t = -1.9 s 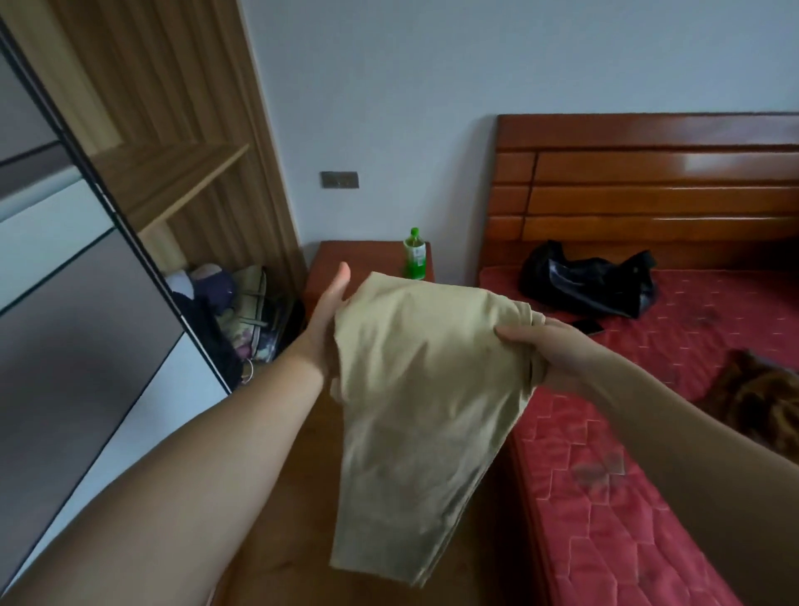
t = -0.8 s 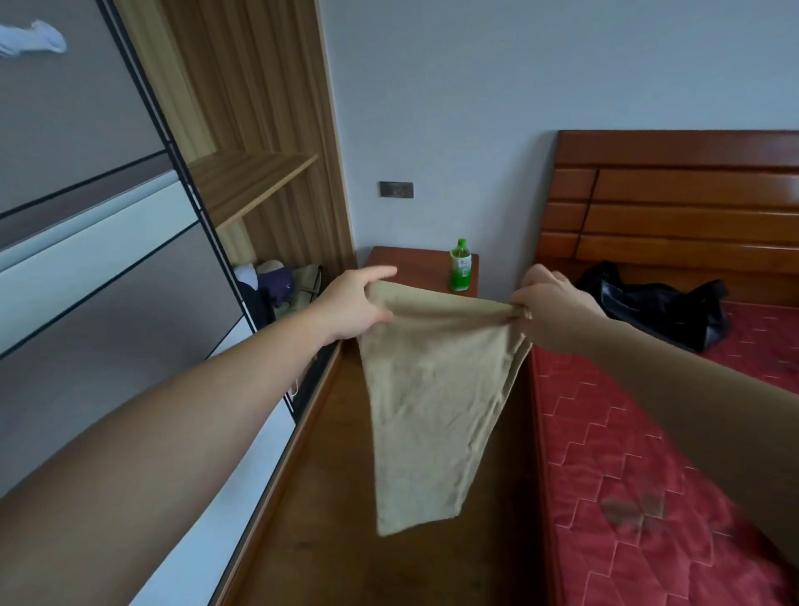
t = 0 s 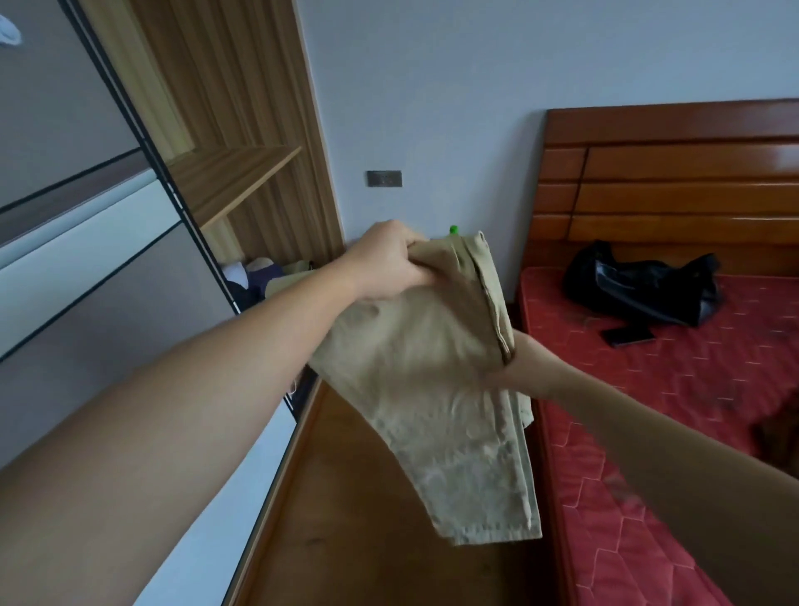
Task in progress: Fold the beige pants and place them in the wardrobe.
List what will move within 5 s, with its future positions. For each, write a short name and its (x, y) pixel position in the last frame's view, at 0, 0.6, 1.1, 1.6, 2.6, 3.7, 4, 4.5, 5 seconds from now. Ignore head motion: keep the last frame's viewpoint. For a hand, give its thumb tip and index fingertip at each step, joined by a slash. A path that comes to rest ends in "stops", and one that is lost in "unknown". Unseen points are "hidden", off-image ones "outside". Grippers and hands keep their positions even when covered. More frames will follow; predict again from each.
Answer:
beige pants: (424, 369) (432, 358) (453, 352) (439, 372) (446, 385) (424, 340) (441, 333) (445, 351) (452, 283)
left hand: (446, 280)/(427, 279) (419, 324)/(422, 261) (467, 387)/(438, 299) (431, 302)/(443, 288) (444, 259)/(435, 287) (392, 290)/(386, 274) (413, 322)/(408, 316) (419, 319)/(424, 314) (413, 302)/(414, 298)
right hand: (479, 387)/(473, 353) (439, 309)/(442, 311) (460, 288)/(458, 292) (451, 282)/(453, 307) (462, 297)/(458, 310) (470, 347)/(464, 318) (485, 283)/(481, 271) (500, 308)/(496, 287) (508, 262)/(508, 230)

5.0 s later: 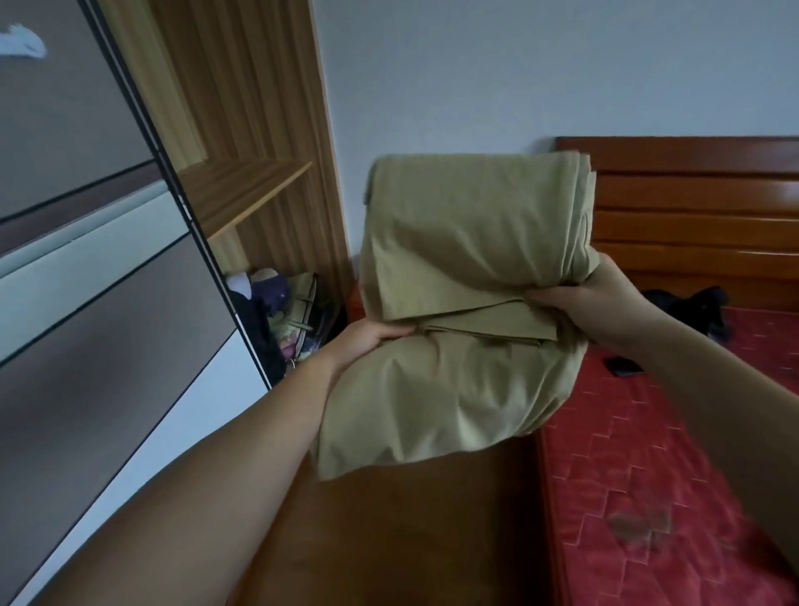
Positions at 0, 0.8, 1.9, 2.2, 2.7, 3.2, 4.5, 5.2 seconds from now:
beige pants: (462, 312) (490, 332) (478, 344) (497, 351) (524, 365) (500, 352) (363, 197) (307, 171)
left hand: (421, 330)/(421, 324) (374, 283)/(417, 293) (440, 338)/(452, 320) (458, 336)/(468, 338) (479, 376)/(469, 357) (472, 369)/(460, 329) (337, 198)/(328, 196) (290, 184)/(288, 190)
right hand: (521, 295)/(521, 263) (567, 327)/(568, 306) (550, 312)/(499, 320) (534, 321)/(529, 307) (571, 294)/(575, 302) (523, 385)/(527, 365) (384, 189)/(384, 192) (324, 158)/(319, 162)

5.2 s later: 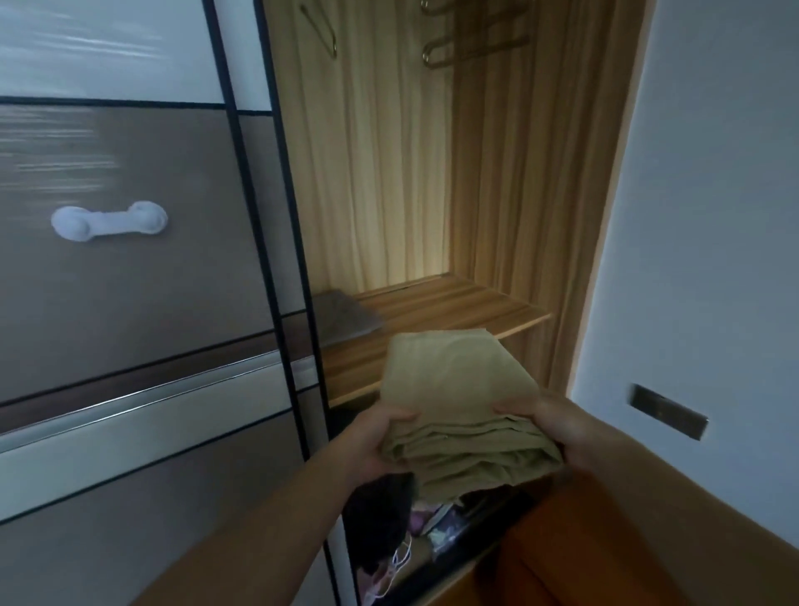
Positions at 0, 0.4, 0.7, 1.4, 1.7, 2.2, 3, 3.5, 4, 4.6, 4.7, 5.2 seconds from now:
beige pants: (459, 402) (443, 352) (441, 324) (432, 315) (426, 312) (408, 299) (388, 289) stops
left hand: (418, 417)/(422, 413) (420, 378)/(418, 358) (419, 345)/(411, 323) (421, 320)/(396, 302) (434, 325)/(423, 313) (416, 309)/(406, 299) (395, 300)/(387, 290) (372, 293)/(370, 287) (344, 333)/(332, 316) (368, 300)/(358, 296) (391, 289)/(379, 289) (526, 284)/(519, 281)
right hand: (488, 404)/(490, 392) (465, 348)/(468, 352) (457, 317)/(461, 318) (448, 315)/(451, 307) (439, 311)/(427, 313) (418, 300)/(409, 299) (397, 291)/(390, 290) (371, 303)/(364, 298) (344, 327)/(337, 314) (389, 288)/(385, 284) (410, 284)/(411, 278) (554, 277)/(562, 275)

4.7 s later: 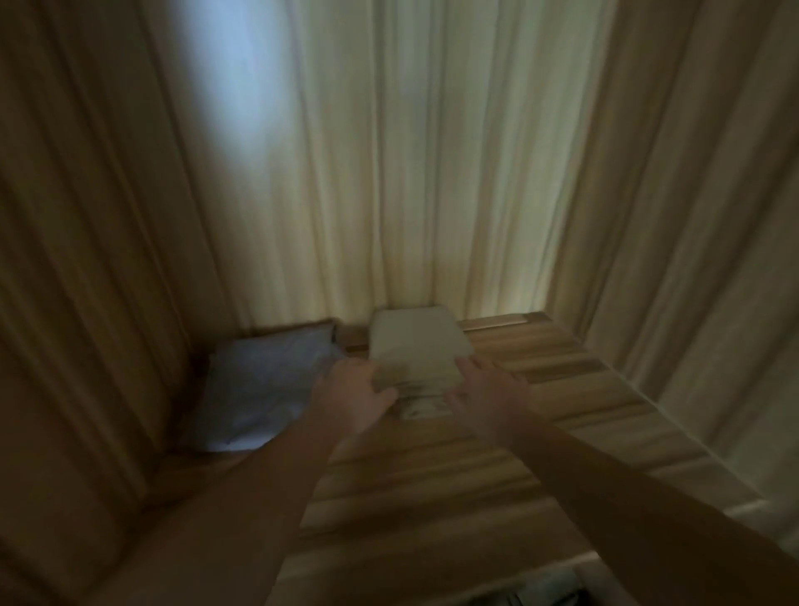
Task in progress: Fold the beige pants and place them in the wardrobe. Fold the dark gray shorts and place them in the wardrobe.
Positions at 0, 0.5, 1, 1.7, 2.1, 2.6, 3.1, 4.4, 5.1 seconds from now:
left hand: (398, 387)/(385, 370) outside/(762, 524) unknown
right hand: (442, 386)/(453, 360) outside unknown

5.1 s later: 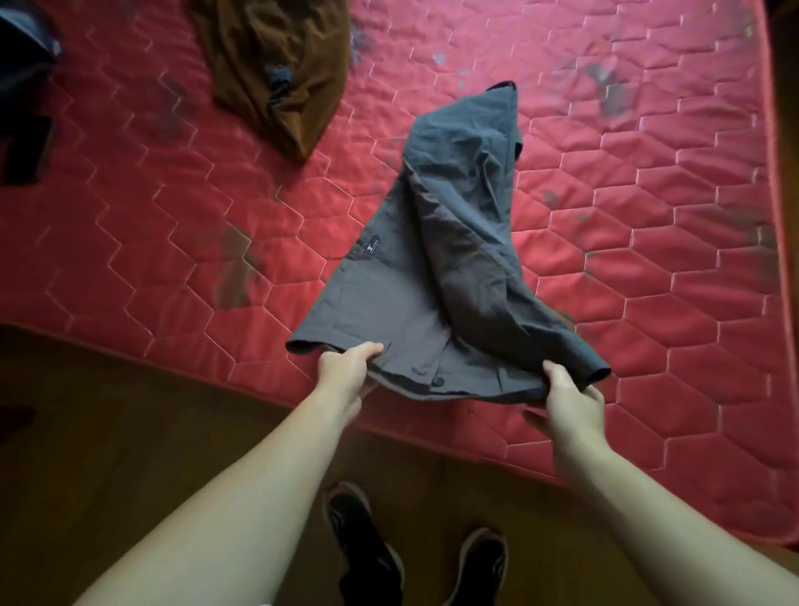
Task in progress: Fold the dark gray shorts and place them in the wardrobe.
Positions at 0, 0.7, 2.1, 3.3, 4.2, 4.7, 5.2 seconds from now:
dark gray shorts: (449, 269) (484, 265) hidden (203, 110) outside outside outside
left hand: (386, 349)/(377, 343) (500, 360)/(536, 292) unknown
right hand: (543, 359)/(537, 363) (565, 263)/(540, 269) unknown

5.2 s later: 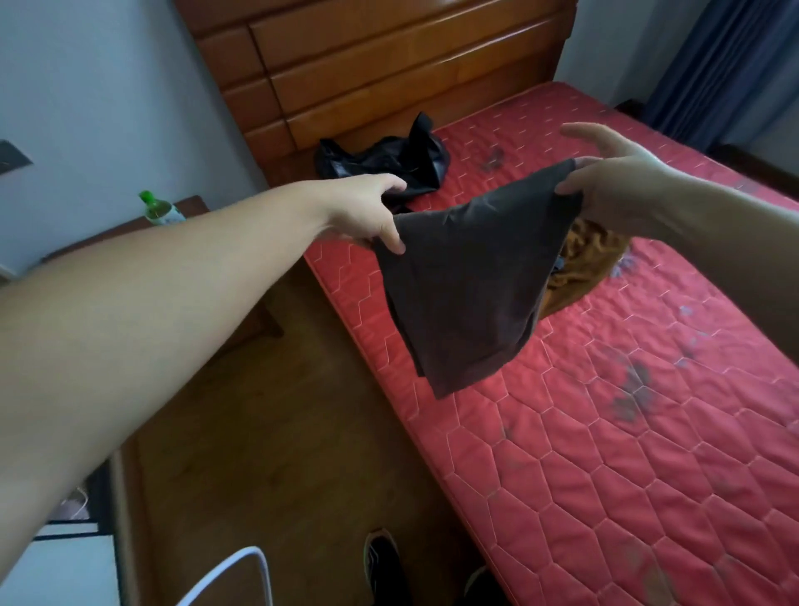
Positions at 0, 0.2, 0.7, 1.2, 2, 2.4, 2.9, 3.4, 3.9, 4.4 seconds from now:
dark gray shorts: (468, 277) (468, 278) (448, 285) (445, 292) (430, 133) (454, 291) (460, 402) (463, 401) (459, 382) (461, 375)
left hand: (406, 252)/(413, 187) (411, 218)/(408, 165) (417, 216)/(406, 149) (395, 239)/(412, 215) (379, 61)/(374, 62) (405, 335)/(408, 336) (425, 425)/(418, 424) (428, 398)/(425, 395) (426, 352)/(427, 353) (459, 382)/(452, 358)
right hand: (559, 193)/(552, 133) (569, 180)/(592, 105) (544, 220)/(523, 210) (523, 226)/(519, 226) (502, 52)/(494, 53) (502, 337)/(500, 342) (503, 445)/(504, 445) (490, 391)/(487, 387) (487, 345)/(483, 346) (482, 338)/(496, 326)

